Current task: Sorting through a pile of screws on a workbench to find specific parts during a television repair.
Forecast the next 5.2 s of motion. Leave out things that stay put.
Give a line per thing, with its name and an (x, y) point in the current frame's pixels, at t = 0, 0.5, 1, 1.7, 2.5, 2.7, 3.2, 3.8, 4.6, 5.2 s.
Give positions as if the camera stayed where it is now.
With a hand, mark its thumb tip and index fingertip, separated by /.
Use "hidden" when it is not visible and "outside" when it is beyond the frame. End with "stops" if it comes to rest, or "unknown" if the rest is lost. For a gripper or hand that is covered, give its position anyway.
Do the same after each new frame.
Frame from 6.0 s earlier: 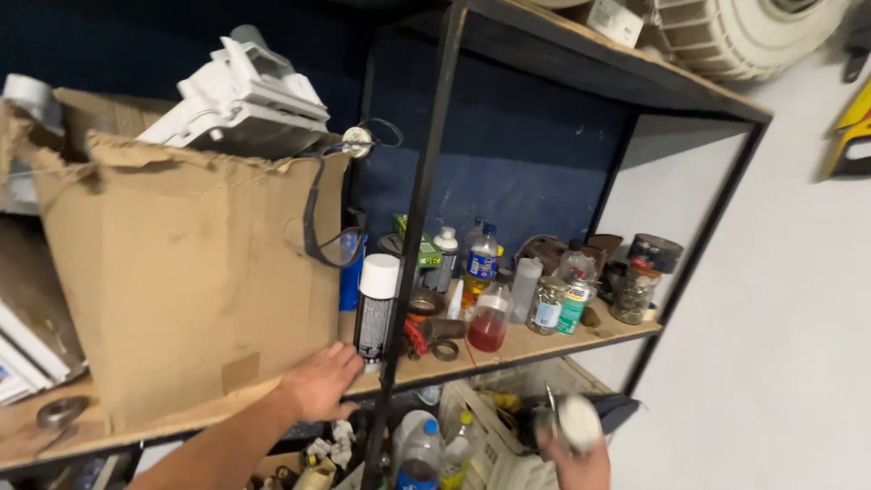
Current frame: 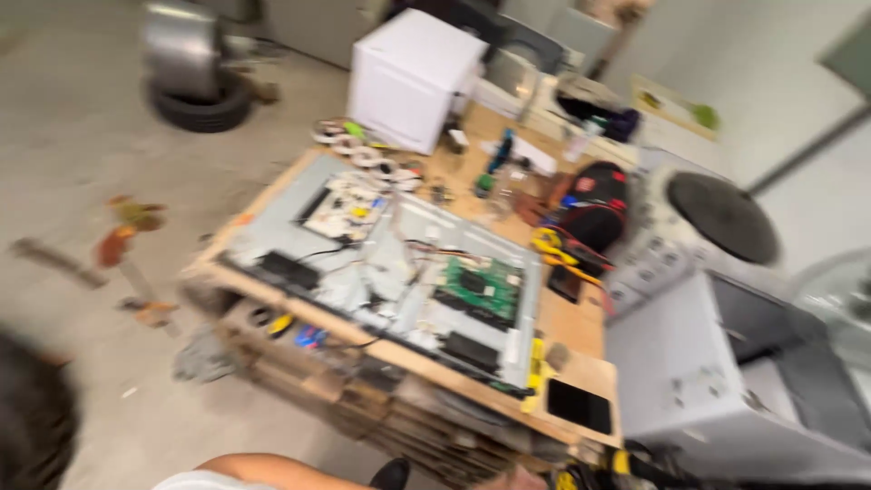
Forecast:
small glass jar with blue label: hidden hidden (612, 410) (581, 354) (586, 388) (585, 390) (583, 409) (580, 398) (576, 404) (579, 413)
pile of assorted screws: hidden hidden hidden (562, 340) (576, 316) (572, 314) (568, 311) (565, 321) (571, 312) (572, 314)
left hand: (518, 474)/(533, 471) (566, 347)/(575, 324) (564, 314)/(567, 300) (565, 310)/(564, 316) (564, 327)/(574, 319) (569, 323)/(576, 315) (568, 324)/(580, 317) (561, 333)/(568, 326) (561, 321)/(575, 314) (568, 324)/(577, 320)

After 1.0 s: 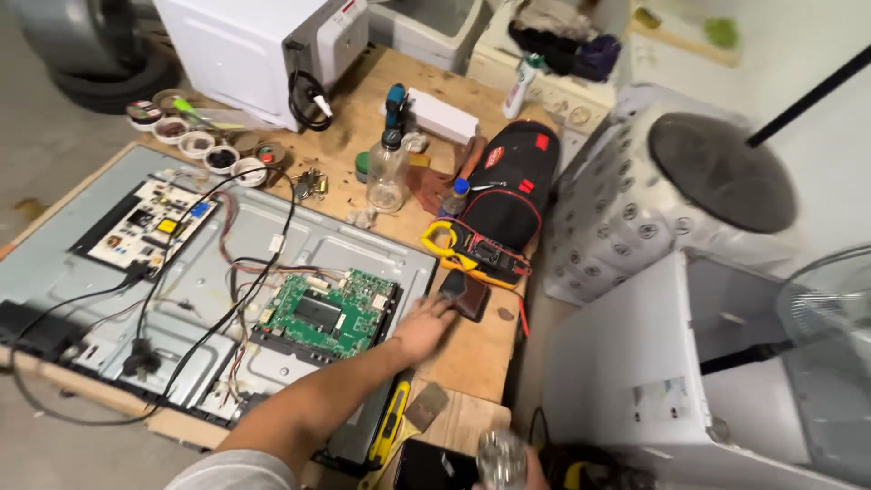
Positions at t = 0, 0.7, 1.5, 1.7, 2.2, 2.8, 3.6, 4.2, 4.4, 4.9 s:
small glass jar with blue label: (501, 460) (464, 389) (478, 427) (476, 429) (472, 453) (467, 440) (464, 448) (464, 461) (465, 459) (465, 468)
pile of assorted screws: hidden (445, 369) (453, 343) (451, 339) (445, 336) (446, 346) (450, 336) (451, 339) (451, 347) (455, 347)
left hand: (445, 337)/(451, 318) (437, 337)/(443, 341) (430, 363)/(448, 349) (440, 356)/(455, 341) (435, 358)/(454, 346) (430, 367)/(446, 355) (431, 352)/(454, 340) (436, 358)/(452, 350) (435, 355)/(441, 347) (439, 364)/(453, 350)
right hand: (476, 480)/(500, 430) (456, 416)/(460, 383) (468, 454)/(484, 401) (467, 457)/(484, 401) (456, 483)/(484, 427) (450, 468)/(480, 415) (450, 472)/(479, 427) (449, 489)/(479, 440) (450, 489)/(479, 438) outside/(481, 451)

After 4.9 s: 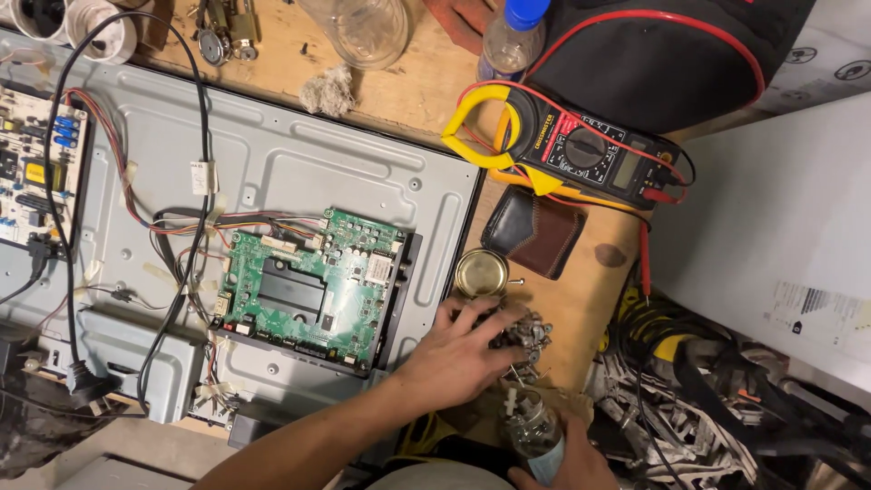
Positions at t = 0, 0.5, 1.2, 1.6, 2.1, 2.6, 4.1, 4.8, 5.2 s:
pile of assorted screws: (524, 340) (503, 334) (514, 335) (508, 335) (508, 335) (503, 333) (516, 344) (532, 346) (541, 347)
left hand: (496, 373)/(520, 351) (482, 424)/(497, 379) (474, 374)/(490, 351) (456, 372)/(466, 355) (458, 355)/(469, 324) (462, 374)/(465, 341) (502, 299)/(511, 283) (521, 323)/(524, 310) (533, 320)/(544, 312)

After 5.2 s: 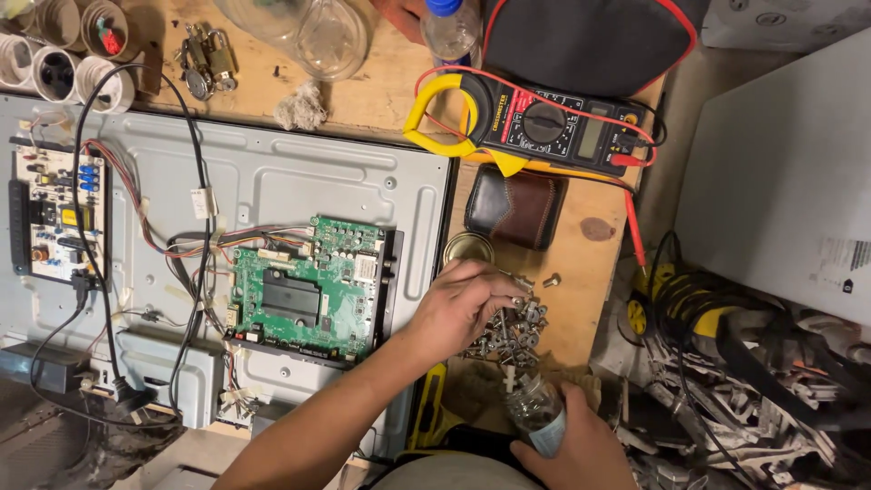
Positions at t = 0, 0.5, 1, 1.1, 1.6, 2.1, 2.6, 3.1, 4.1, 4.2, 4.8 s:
small glass jar with blue label: (538, 414) (535, 415) (538, 415) (537, 415) (546, 415) (539, 414) (523, 452) (512, 440) (512, 451) stops
pile of assorted screws: (510, 328) (510, 328) (510, 328) (510, 328) (480, 310) (499, 324) (499, 336) (494, 336) (494, 336) (476, 337) (469, 328)
single silver screw: (520, 298) (555, 250) (585, 208) (585, 208) (585, 208) (585, 208) (585, 208) (585, 208) hidden hidden hidden
left hand: (510, 299)/(517, 290) (598, 229)/(597, 220) (496, 242)/(515, 223) (444, 282)/(460, 267) (468, 333)/(466, 312) (484, 306)/(485, 277) (464, 318)/(482, 300) (484, 301)/(484, 291) (514, 281)/(519, 272) (425, 366)/(427, 357) (400, 484)/(407, 471)
right hand: (518, 452)/(561, 388) (520, 454)/(560, 389) (521, 453)/(561, 388) (521, 453)/(562, 388) (532, 455)/(568, 386) (523, 452)/(560, 386) (494, 465)/(531, 417) (523, 422)/(524, 399) (502, 371)/(520, 295) (474, 366)/(483, 296) (497, 300)/(501, 298)

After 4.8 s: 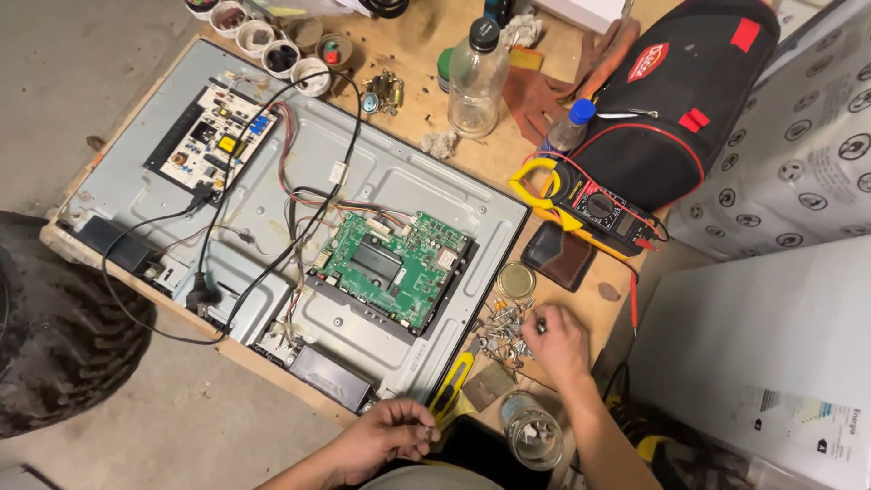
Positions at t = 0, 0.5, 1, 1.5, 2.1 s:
handful of screws: (540, 325) (580, 415) (525, 437) (531, 458) (546, 459)
left hand: (423, 435)/(430, 427) (464, 418)/(470, 408) (490, 445)/(505, 433) (493, 454)/(510, 439) (434, 425)/(440, 410)
right hand: (536, 314)/(541, 312) (586, 389)/(585, 389) (534, 438)/(540, 441) (518, 441)/(530, 445) (527, 435)/(541, 440)

